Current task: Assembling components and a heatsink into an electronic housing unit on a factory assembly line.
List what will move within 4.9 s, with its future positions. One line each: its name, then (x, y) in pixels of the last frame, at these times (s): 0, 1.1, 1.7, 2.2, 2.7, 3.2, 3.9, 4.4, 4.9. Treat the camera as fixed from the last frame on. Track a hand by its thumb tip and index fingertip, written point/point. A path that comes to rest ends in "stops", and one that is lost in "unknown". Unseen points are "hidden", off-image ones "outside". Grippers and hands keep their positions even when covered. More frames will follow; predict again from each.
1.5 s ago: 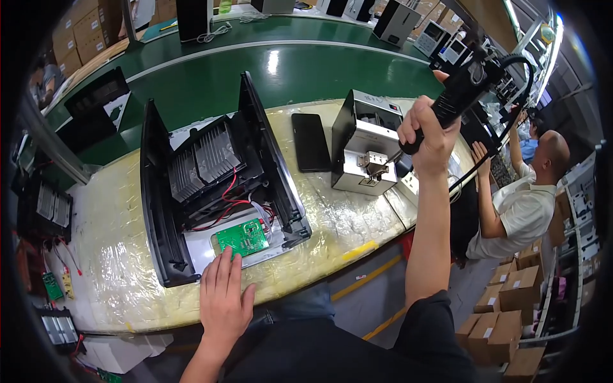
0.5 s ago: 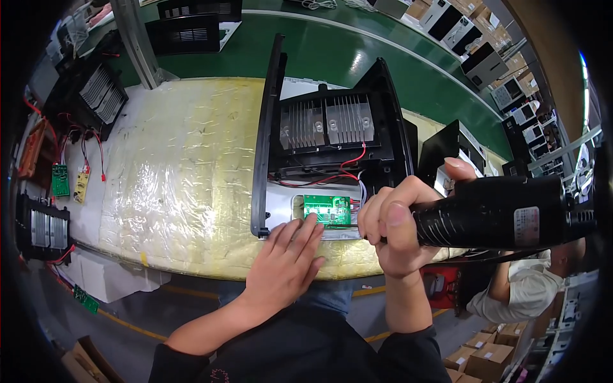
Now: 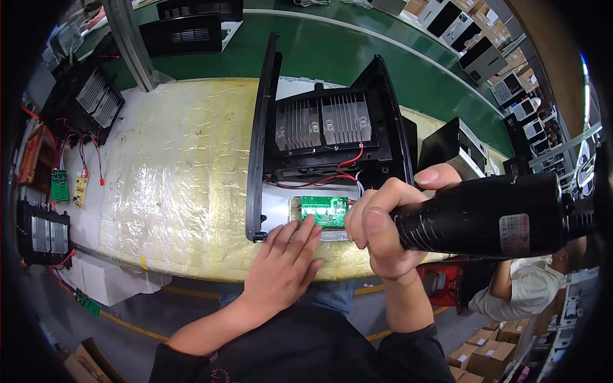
black electric screwdriver: (469, 218) (464, 191) (465, 227) stops
black and white U-shaped housing: (328, 163) (328, 163) (328, 166) (320, 164) (327, 164) (319, 160) (385, 27) stops
finned heatsink in black frame: (324, 126) (316, 123) (338, 138) (328, 163) (326, 169) (326, 163) (387, 17) stops
black and white U-shaped housing: (192, 29) (192, 29) (192, 29) (192, 29) (192, 29) (192, 29) (192, 29) (232, 23) (293, 150)
left hand: (316, 262)/(316, 229) (287, 155)/(305, 81) (309, 177)/(341, 95) (303, 195)/(342, 120) (300, 199)/(338, 132) (292, 194)/(330, 121) (268, 80)/(264, 55) (231, 25)/(223, 35) (184, 129)/(201, 131)
right hand: (360, 206)/(411, 169) (449, 188)/(460, 182) (381, 182)/(386, 144) (385, 176)/(389, 143) (383, 177)/(382, 147) (375, 173)/(372, 147) (344, 115)/(389, 92) (327, 146)/(336, 118) (339, 132)/(328, 113)

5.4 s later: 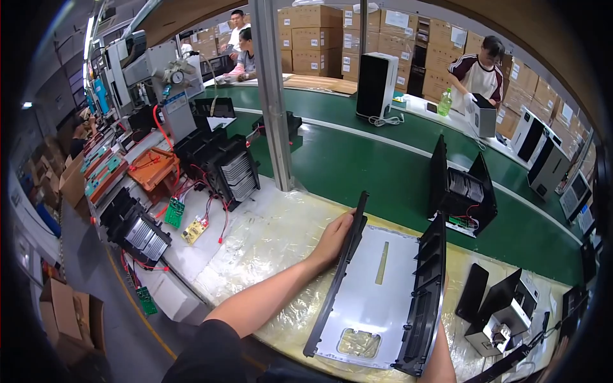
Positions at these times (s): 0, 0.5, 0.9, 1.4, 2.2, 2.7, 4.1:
black and white U-shaped housing: (381, 292) (388, 288) (394, 286) (385, 292) (350, 289) (343, 288) (348, 291)
left hand: (351, 214)/(362, 218) (358, 215)/(365, 210) (366, 213)/(371, 207) (356, 217)/(364, 213) (329, 223)/(339, 232) (314, 212)/(325, 222) (313, 219)/(322, 223)

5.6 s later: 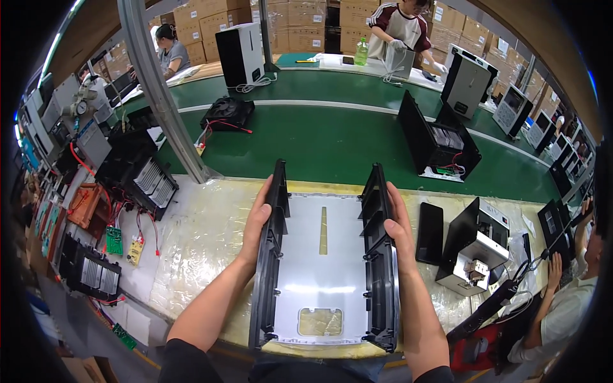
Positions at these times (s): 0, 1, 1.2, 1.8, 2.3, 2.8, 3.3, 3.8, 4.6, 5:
black and white U-shaped housing: (324, 263) (331, 266) (328, 269) (333, 267) (319, 280) stops
finned heatsink in black frame: (228, 114) (228, 114) (241, 104) (246, 85) (277, 15) (382, 90) (373, 192) (330, 194) (338, 185) (346, 191)
green and tan wired circuit board: (200, 148) (200, 148) (200, 148) (219, 169) (256, 207) (340, 286) (320, 298) (310, 320) (310, 339) (310, 344)
left hand: (266, 203)/(273, 178) (259, 135)/(247, 122) (250, 131)/(239, 120) (237, 95)/(231, 109) (173, 30)/(210, 28) (295, 254)/(257, 221) (329, 317)/(317, 299) (292, 336)/(314, 301) (278, 330)/(332, 314) (266, 330)/(335, 321)
right hand: (388, 222)/(388, 184) (394, 230)/(391, 197) (397, 245)/(393, 211) (392, 234)/(391, 201) (346, 113)/(391, 8) (385, 170)/(437, 48) (400, 261)/(388, 175) (356, 246)/(329, 188) (360, 241)/(345, 162) (366, 250)/(352, 170)

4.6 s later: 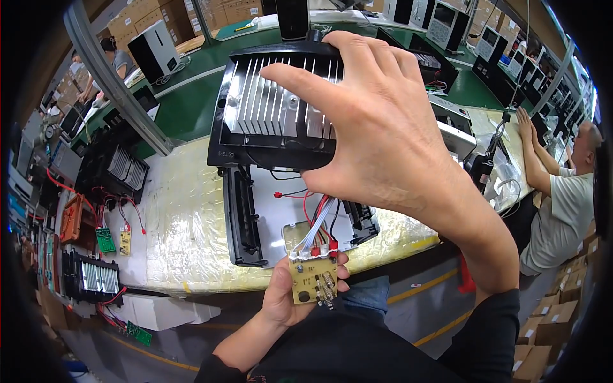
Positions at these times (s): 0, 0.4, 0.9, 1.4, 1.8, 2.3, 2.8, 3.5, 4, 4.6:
finned heatsink in black frame: (292, 107) (300, 111) (307, 118) (305, 122) (306, 122) (302, 127) (298, 130) (294, 133) (302, 116) (305, 108)
green and tan wired circuit board: (315, 279) (316, 284) (314, 285) (320, 288) (320, 288) (320, 287) (317, 297) (313, 310) (313, 304) (304, 251)
left hand: (274, 268)/(326, 243) (263, 271)/(330, 249) (253, 267)/(332, 253) (270, 283)/(335, 253) (269, 281)/(337, 254) (273, 284)/(336, 249) (286, 288)/(332, 243) (296, 298)/(348, 266) (295, 289)/(343, 244) (306, 266)/(302, 238)
right hand: (323, 146)/(282, 71) (333, 158)/(294, 80) (335, 163)/(299, 88) (337, 171)/(299, 91) (339, 171)/(300, 90) (333, 172)/(297, 99) (331, 178)/(291, 101) (331, 184)/(291, 104) (338, 170)/(304, 86) (342, 153)/(305, 76)

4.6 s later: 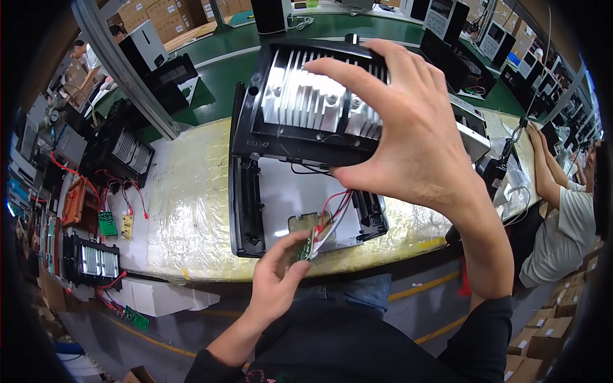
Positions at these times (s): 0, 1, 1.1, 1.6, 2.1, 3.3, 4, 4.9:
black electric screwdriver: (491, 180) (491, 180) (491, 180) (490, 203) (579, 219) (543, 200) (445, 121) (578, 169)
finned heatsink in black frame: (321, 101) (291, 157) (290, 156) (297, 144) stops
green and tan wired circuit board: (308, 247) (321, 227) (318, 228) (330, 228) (325, 230) (346, 222) (349, 222) (333, 225)
left hand: (310, 264)/(308, 235) (325, 244)/(322, 218) (323, 245)/(319, 218) (337, 246)/(329, 229) (329, 249)/(323, 231) (355, 242)/(348, 224) (360, 237)/(350, 220) (337, 243)/(334, 226)
right hand: (356, 151)/(321, 67) (306, 166)/(271, 146) (314, 166)/(276, 142) (507, 186)/(516, 172) (580, 226)/(584, 182) (546, 200)/(529, 107) (358, 135)/(401, 74) (562, 118)/(545, 141)

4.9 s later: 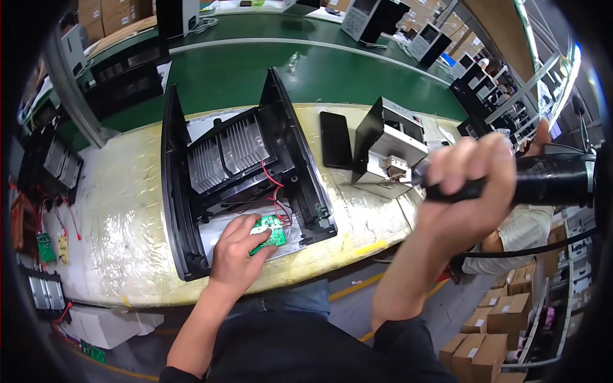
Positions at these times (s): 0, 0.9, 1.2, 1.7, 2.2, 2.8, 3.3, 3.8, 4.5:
black electric screwdriver: (517, 182) (533, 213) (401, 166) (362, 132) (348, 122) (476, 171) (463, 117) (534, 210) (411, 200)
green and tan wired circuit board: (265, 233) (267, 231) (281, 226) (285, 226) (283, 227) (263, 233) (250, 234) (264, 232) (277, 226)
left hand: (271, 250)/(266, 234) (251, 255)/(251, 246) (264, 258)/(267, 242) (271, 259)/(273, 243) (269, 261)/(271, 244) (246, 258)/(248, 247) (247, 266)/(246, 252) (264, 268)/(262, 252) (275, 260)/(277, 246)
right hand: (505, 140)/(484, 160) (561, 186)/(542, 208) (304, 162)/(381, 60) (255, 162)/(305, 89) (243, 165)/(273, 101) (372, 157)/(363, 134) (430, 118)/(447, 89) (558, 196)/(545, 213) (293, 227)/(318, 181)

